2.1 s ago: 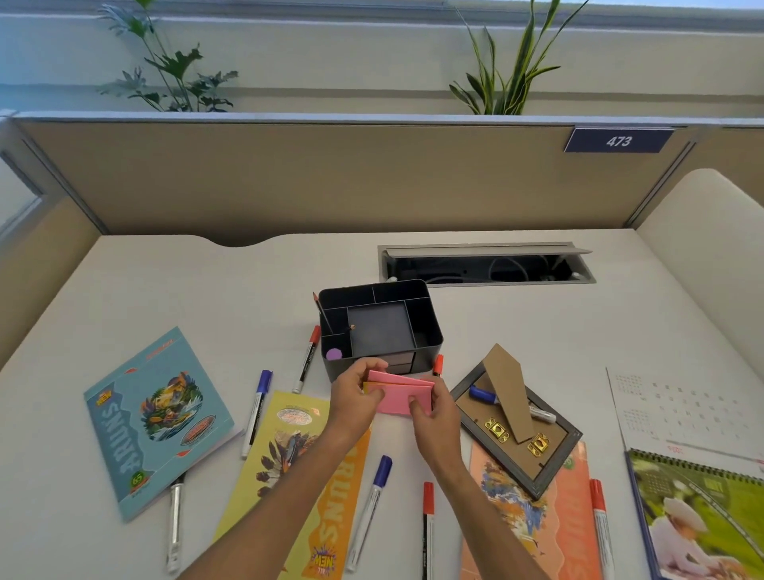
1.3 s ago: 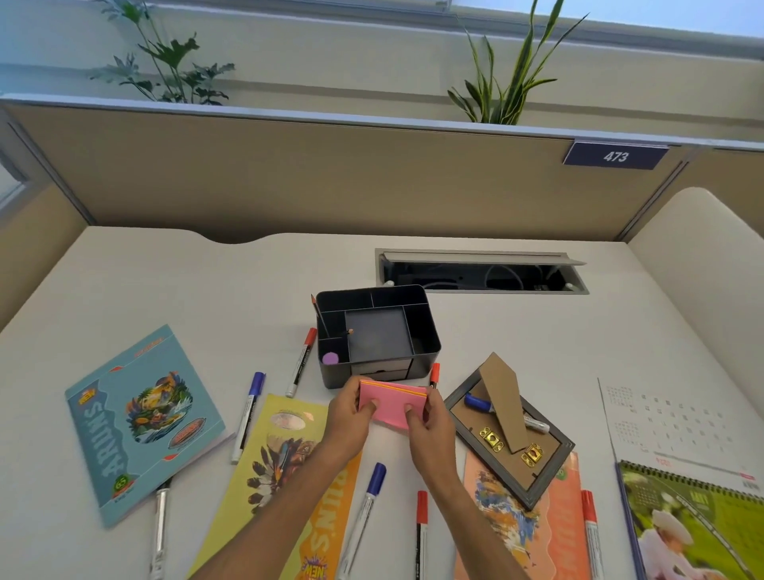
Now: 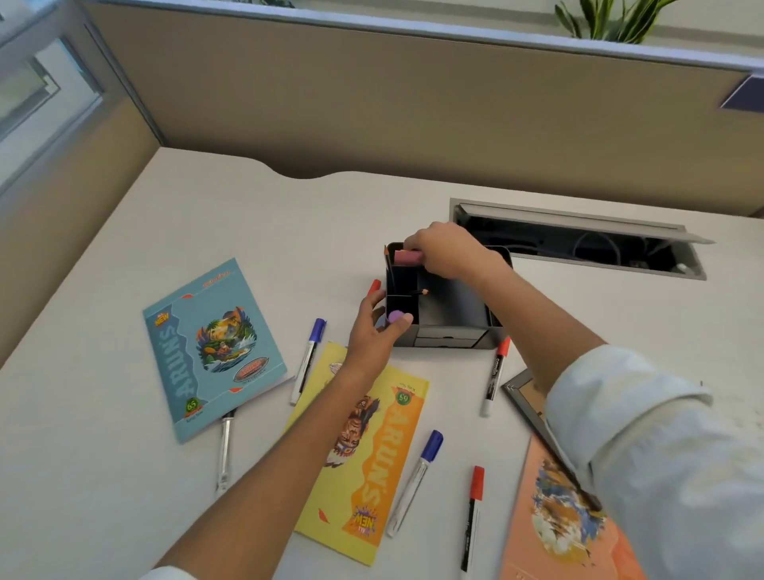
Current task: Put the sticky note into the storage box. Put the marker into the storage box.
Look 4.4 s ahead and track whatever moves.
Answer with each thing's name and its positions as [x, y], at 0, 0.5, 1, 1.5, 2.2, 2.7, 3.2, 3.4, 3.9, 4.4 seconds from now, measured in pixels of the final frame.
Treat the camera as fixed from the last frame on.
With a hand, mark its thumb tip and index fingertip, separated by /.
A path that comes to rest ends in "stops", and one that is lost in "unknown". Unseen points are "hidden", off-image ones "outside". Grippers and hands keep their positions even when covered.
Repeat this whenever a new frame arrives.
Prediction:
red-capped black marker: [374, 289] [374, 289] [374, 289] [374, 289] [374, 289] [372, 311] [367, 296] [338, 277] [444, 229] [510, 261]
red-capped black marker: [495, 374] [495, 374] [495, 374] [495, 374] [504, 374] [514, 370] [557, 318] [562, 298] [518, 281] [516, 279]
left hand: [407, 316]/[385, 287] [409, 316]/[387, 289] [403, 318]/[388, 305] [382, 330]/[376, 312] [342, 356]/[342, 330] [364, 317]/[362, 292] [365, 302]/[358, 290] [345, 284]/[336, 269] [445, 227]/[443, 210] [515, 260]/[514, 248]
right hand: [429, 253]/[415, 256] [446, 245]/[442, 234] [547, 326]/[546, 310] [509, 354]/[519, 339] [495, 364]/[508, 354] [507, 351]/[529, 335] [558, 300]/[586, 276] [560, 279]/[583, 248] [516, 269]/[524, 230] [513, 269]/[514, 243]

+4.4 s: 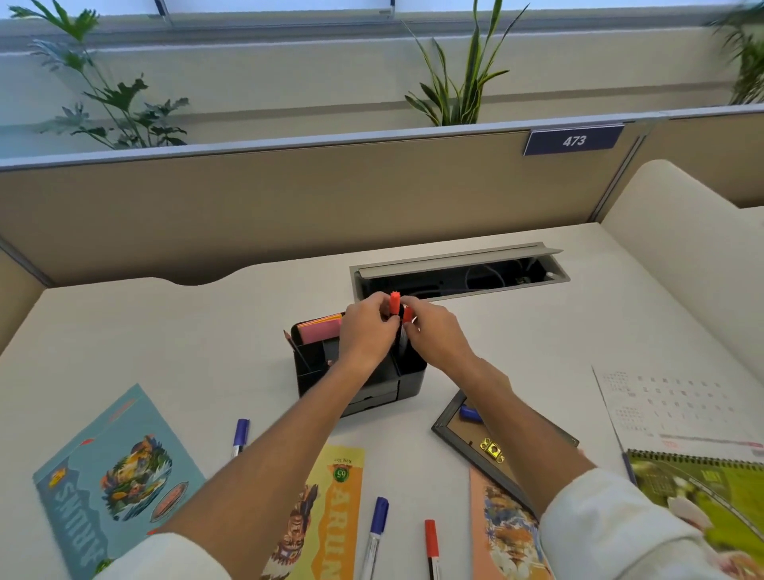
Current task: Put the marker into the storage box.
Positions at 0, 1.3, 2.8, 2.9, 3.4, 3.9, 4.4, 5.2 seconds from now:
blue-capped white marker: [239, 442] [239, 442] [238, 457] [258, 445] [416, 313] [398, 327] [407, 339] [409, 343]
black-capped white marker: outside outside [191, 544] [219, 503] [386, 318] [386, 313] [391, 323] [399, 352]
left hand: [399, 312]/[396, 302] [256, 491]/[261, 466] [204, 549]/[155, 479] [229, 501]/[181, 437] [386, 309]/[373, 277] [393, 323]/[390, 295] [394, 331]/[395, 300] [392, 363]/[391, 333]
right hand: [403, 319]/[398, 296] [375, 385]/[371, 367] [219, 451]/[218, 401] [242, 437]/[234, 390] [413, 301]/[424, 267] [393, 327]/[396, 296] [407, 338]/[412, 305] [431, 386]/[435, 361]

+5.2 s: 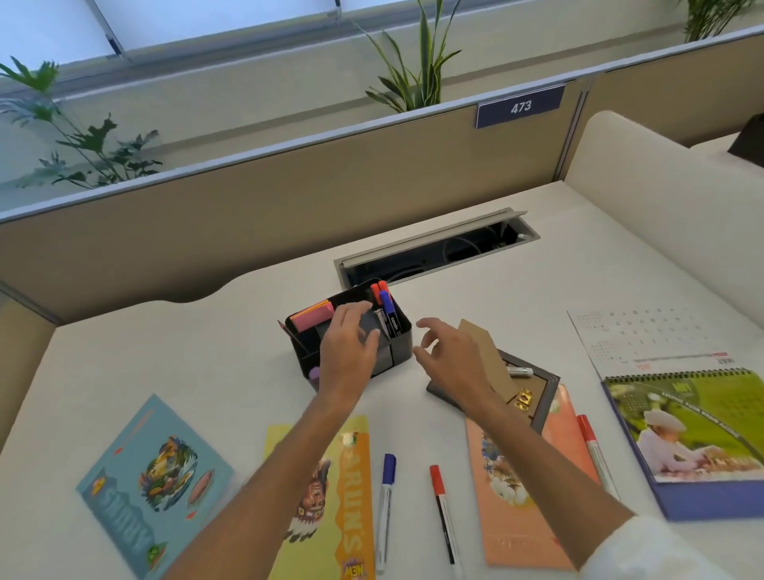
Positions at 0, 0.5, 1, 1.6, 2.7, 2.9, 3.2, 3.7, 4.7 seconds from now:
blue-capped white marker: [384, 512] [384, 512] [389, 500] [390, 305] hidden hidden hidden hidden hidden
red-capped black marker: [445, 519] [445, 519] [451, 506] [413, 299] [393, 309] stops
blue-capped white marker: [513, 371] [513, 371] [513, 371] [513, 371] [513, 371] [513, 371] [513, 371] [495, 367] [390, 321]
red-capped white marker: [597, 456] [597, 456] [597, 456] [597, 456] [597, 456] [597, 456] [598, 460] [601, 467] [465, 308]
left hand: [376, 329]/[370, 304] [403, 460]/[388, 432] [402, 470]/[402, 440] [383, 288]/[373, 265] [402, 313]/[394, 291] [434, 338]/[432, 317] [452, 374]/[455, 363] [460, 367]/[463, 359] [375, 309]/[371, 300]
right hand: [415, 345]/[416, 323] [428, 478]/[438, 448] [437, 479]/[435, 451] [410, 279]/[412, 253] [445, 318]/[444, 290] [504, 340]/[497, 319] [542, 372]/[539, 353] [577, 428]/[585, 412] [460, 287]/[456, 272]

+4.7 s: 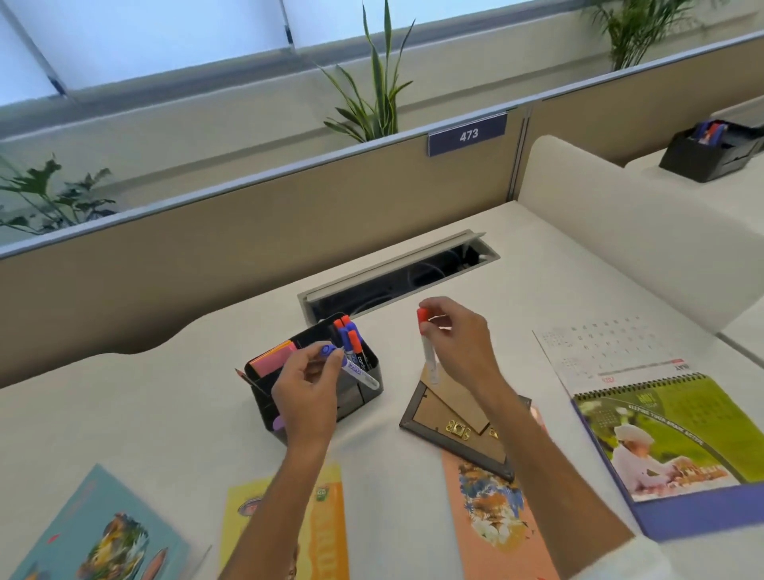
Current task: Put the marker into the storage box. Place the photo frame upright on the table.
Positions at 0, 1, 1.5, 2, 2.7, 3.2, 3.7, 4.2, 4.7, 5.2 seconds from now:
black storage box: [314, 380] [314, 380] [314, 380] [314, 380] [318, 380] [284, 374] [242, 339] [229, 316] [233, 323] [233, 323]
blue-capped white marker: [351, 367] [346, 348] [346, 346] [255, 297] stops
red-capped white marker: [429, 344] [362, 347] [362, 341] [270, 295] stops
left hand: [335, 353]/[331, 344] [348, 343]/[335, 321] [349, 352]/[328, 315] [316, 369]/[299, 340] [265, 424]/[292, 418] [224, 411]/[253, 404] [187, 367]/[210, 362] [178, 343]/[201, 337] [237, 440]/[225, 424] [245, 568]/[217, 541]
right hand: [422, 323]/[417, 307] [359, 362]/[350, 320] [348, 341]/[356, 304] [362, 351]/[378, 324] [375, 358]/[370, 354] [332, 354]/[328, 349] [283, 319]/[281, 316] [266, 301]/[270, 297] [297, 395]/[308, 373] [351, 525]/[360, 472]

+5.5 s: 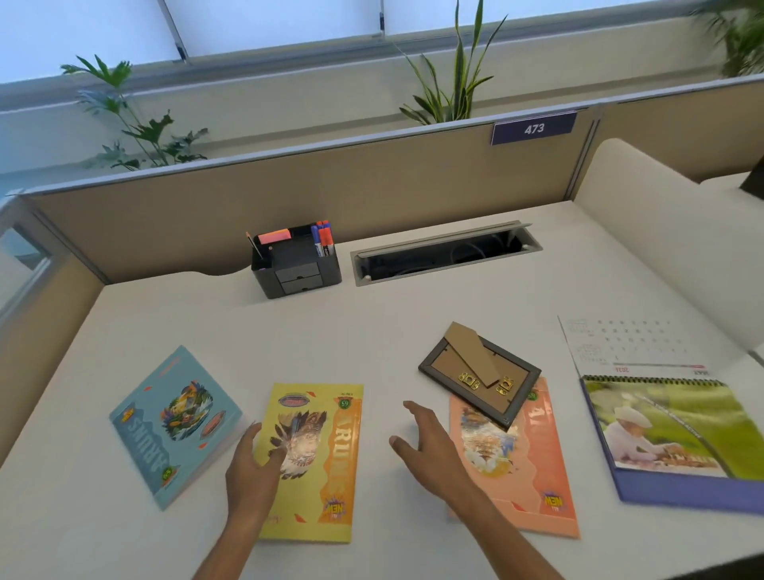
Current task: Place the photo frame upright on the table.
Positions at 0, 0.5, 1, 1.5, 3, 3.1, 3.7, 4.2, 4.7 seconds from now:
dark photo frame: [479, 374] [479, 374] [482, 372] [474, 375] [490, 319] [497, 318] [499, 294] [481, 270] [474, 261]
left hand: [283, 445]/[262, 423] [368, 413]/[353, 381] [453, 385]/[455, 351] [452, 419]/[466, 387] [441, 276]/[462, 283] [446, 275]/[469, 280] [456, 264]/[476, 261] [445, 255]/[450, 251] [442, 252]/[442, 250]
right hand: [393, 434]/[404, 400] [482, 410]/[500, 382] [528, 379]/[547, 356] [521, 376]/[535, 357] [536, 315]/[512, 313] [546, 319]/[518, 314] [558, 288]/[528, 283] [526, 247]/[504, 255] [515, 245]/[489, 248]

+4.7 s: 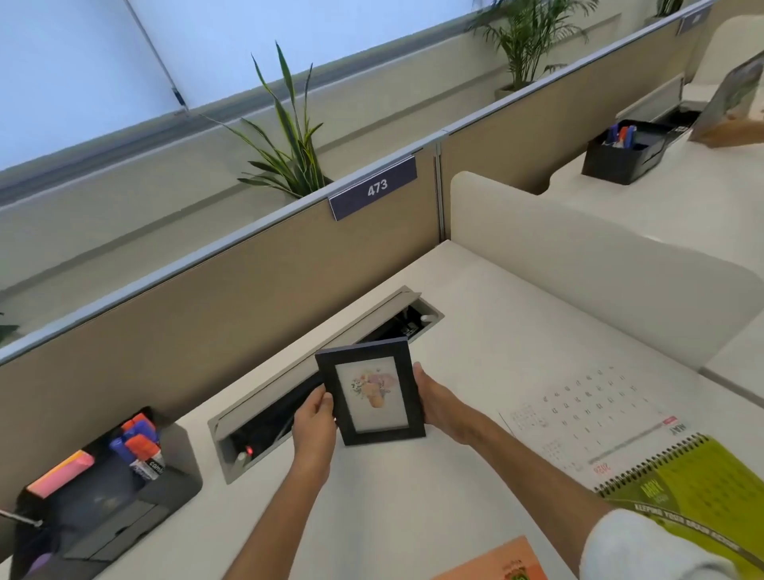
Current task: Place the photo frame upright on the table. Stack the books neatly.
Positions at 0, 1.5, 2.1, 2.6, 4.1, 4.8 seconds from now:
orange notebook: [499, 566] [499, 566] [499, 566] [497, 563] [387, 497] [415, 550]
left hand: [325, 396]/[327, 385] outside/[346, 561] outside outside outside outside
right hand: [413, 364]/[383, 374] outside outside outside [428, 579]/[454, 502] outside

